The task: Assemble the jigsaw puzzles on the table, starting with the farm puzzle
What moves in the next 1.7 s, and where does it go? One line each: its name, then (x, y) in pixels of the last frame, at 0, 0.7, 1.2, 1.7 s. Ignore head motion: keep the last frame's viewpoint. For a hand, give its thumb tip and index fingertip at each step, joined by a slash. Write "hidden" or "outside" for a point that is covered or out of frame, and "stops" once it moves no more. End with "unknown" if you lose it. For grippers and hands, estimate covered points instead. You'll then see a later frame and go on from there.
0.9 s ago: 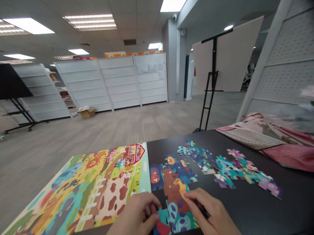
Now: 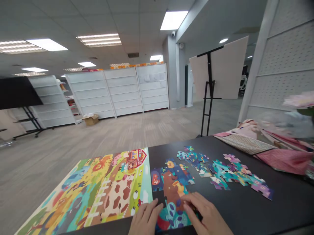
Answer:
right hand: (185, 205)/(180, 207) (187, 205)/(180, 199) stops

